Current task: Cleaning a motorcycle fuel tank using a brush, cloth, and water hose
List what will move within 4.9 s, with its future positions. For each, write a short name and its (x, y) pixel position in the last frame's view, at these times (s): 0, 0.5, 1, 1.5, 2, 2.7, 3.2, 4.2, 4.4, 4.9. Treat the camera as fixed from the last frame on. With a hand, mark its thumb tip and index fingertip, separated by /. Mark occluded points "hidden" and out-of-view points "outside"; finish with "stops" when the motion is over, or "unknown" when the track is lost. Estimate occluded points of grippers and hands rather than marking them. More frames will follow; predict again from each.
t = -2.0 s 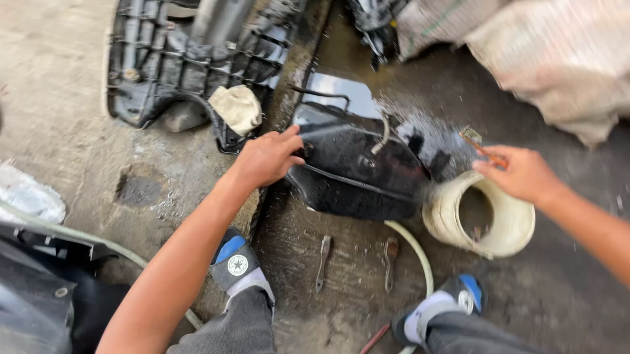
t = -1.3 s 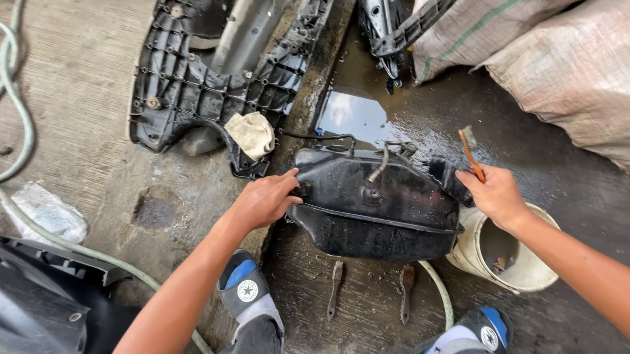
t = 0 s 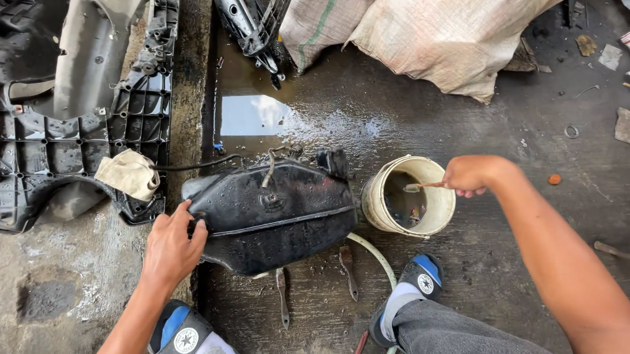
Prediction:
black motorcycle fuel tank: (272, 217) (278, 219) (275, 209) stops
orange toothbrush: (431, 185) (407, 175) (381, 165) (361, 148) (357, 171) (359, 150) (367, 150) (359, 149) (370, 148) (357, 149)
left hand: (200, 227)/(190, 227) (214, 214)/(201, 219) (219, 203)/(209, 206) stops
right hand: (449, 187)/(452, 191) (418, 206)/(419, 206) (404, 160)/(401, 158) (378, 141)/(377, 139) (371, 162)/(369, 162) (375, 150)/(373, 148) (381, 151)/(383, 147) (377, 150)/(376, 148) (391, 148)/(389, 145) (376, 150)/(375, 148)

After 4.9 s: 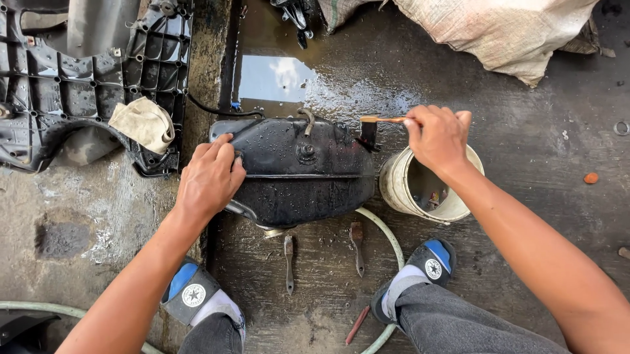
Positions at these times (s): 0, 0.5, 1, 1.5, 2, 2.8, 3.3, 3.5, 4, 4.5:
black motorcycle fuel tank: (297, 172) (297, 171) (298, 172) (297, 169) (288, 164) (284, 164) stops
orange toothbrush: (388, 120) (392, 119) (423, 127) (417, 135) (409, 145) (329, 133) (327, 125) (329, 125) (355, 143) (349, 149)
left hand: (238, 158)/(226, 161) (238, 158)/(226, 160) (238, 157)/(227, 159) (237, 155)/(227, 159) (227, 152)/(215, 157) (225, 155)/(215, 157) stops
right hand: (409, 123)/(408, 121) (417, 120)/(418, 117) (446, 136)/(444, 133) (440, 178)/(440, 175) (445, 148)/(437, 144) (352, 141)/(350, 141) (348, 137)/(344, 136) (349, 140)/(346, 136) (377, 149)/(372, 144) (369, 151)/(368, 149)

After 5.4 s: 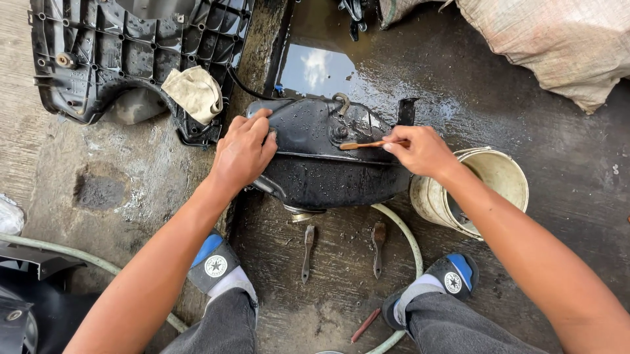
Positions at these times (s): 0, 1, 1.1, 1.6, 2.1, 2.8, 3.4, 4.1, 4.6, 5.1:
orange toothbrush: (367, 145) (359, 152) (358, 154) (302, 145) (307, 142) (327, 108) (340, 147) (352, 154) (480, 155) (460, 196)
left hand: (274, 134)/(262, 137) (273, 130)/(262, 135) (277, 134)/(262, 134) (271, 155)/(263, 125) (271, 155)/(264, 129) (270, 151)/(265, 126) (271, 151)/(263, 125) (275, 153)/(269, 125) stops
right hand: (387, 151)/(389, 148) (380, 156)/(382, 157) (382, 159)/(386, 159) (329, 152)/(335, 158) (333, 138)/(332, 149) (344, 122)/(350, 127) (360, 160)/(362, 164) (373, 162)/(374, 161) (510, 159)/(510, 164) (478, 203)/(472, 200)

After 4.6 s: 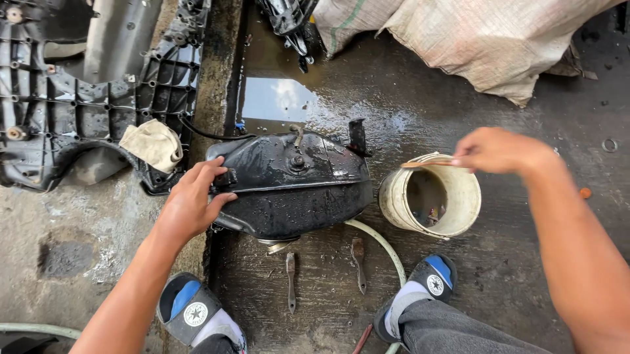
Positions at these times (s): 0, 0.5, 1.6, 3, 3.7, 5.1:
black motorcycle fuel tank: (290, 185) (292, 184) (292, 184) (289, 182) (279, 184) (274, 188)
orange toothbrush: (431, 163) (427, 201) (352, 175) (443, 178) (428, 177) (296, 229)
left hand: (232, 196)/(221, 168) (232, 196)/(224, 170) (233, 195)/(226, 170) (221, 194)/(217, 155) (206, 188)/(208, 161) (215, 188)/(218, 172)
right hand: (458, 163)/(459, 167) (443, 205)/(438, 203) (356, 195)/(357, 192) (474, 192)/(465, 187) (464, 176)/(467, 176) (332, 206)/(342, 206)

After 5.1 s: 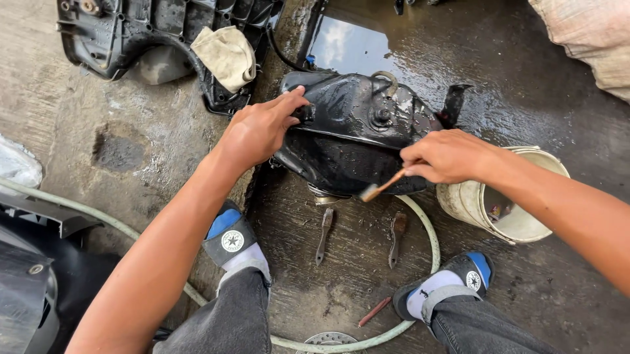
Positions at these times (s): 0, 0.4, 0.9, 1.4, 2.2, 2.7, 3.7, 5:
black motorcycle fuel tank: (355, 136) (357, 135) (361, 123) (360, 113) (376, 114) (372, 119) stops
orange toothbrush: (389, 183) (430, 180) (423, 237) (385, 275) stops
pale green water hose: (435, 248) (435, 248) (435, 248) (397, 303) (439, 267) (495, 320) (502, 325) (492, 305)
left hand: (296, 120)/(302, 103) (296, 118)/(303, 100) (289, 105)/(299, 86) (296, 99)/(302, 80) (389, 193)/(376, 172) (406, 194)/(413, 181) (414, 177)/(421, 180) (368, 197)/(330, 181)
right hand: (410, 171)/(419, 174) (440, 169)/(450, 169) (449, 233)/(441, 231) (406, 214)/(410, 203) (411, 193)/(421, 175) (451, 275)/(458, 266) (459, 251)/(466, 251) (448, 222)/(452, 219)

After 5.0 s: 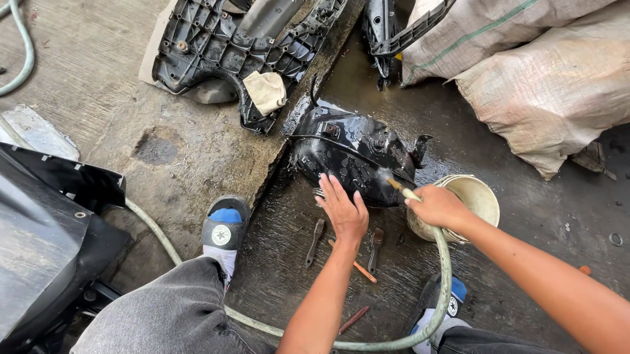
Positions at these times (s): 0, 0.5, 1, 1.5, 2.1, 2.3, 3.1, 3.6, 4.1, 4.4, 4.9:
pale green water hose: (445, 285) (429, 259) (454, 270) (460, 312) (442, 294) (435, 288) (447, 288) (436, 283) (402, 291) (410, 303) (417, 310)
left hand: (356, 191)/(332, 174) (365, 163)/(334, 143) (385, 186)/(370, 158) (401, 225)/(399, 211) (368, 183)/(355, 158) (355, 171)/(335, 147) (377, 186)/(370, 161) (363, 177)/(364, 176) (310, 182)/(309, 176) (321, 199)/(322, 200) (320, 200)/(318, 198)
right hand: (411, 204)/(414, 209) (380, 162)/(389, 174) (434, 170)/(441, 173) (431, 227)/(438, 230) (400, 203)/(402, 211) (395, 198)/(400, 208) (414, 208)/(425, 217) (396, 199)/(401, 209) (347, 203)/(353, 210) (365, 227)/(373, 232) (370, 233)/(378, 239)

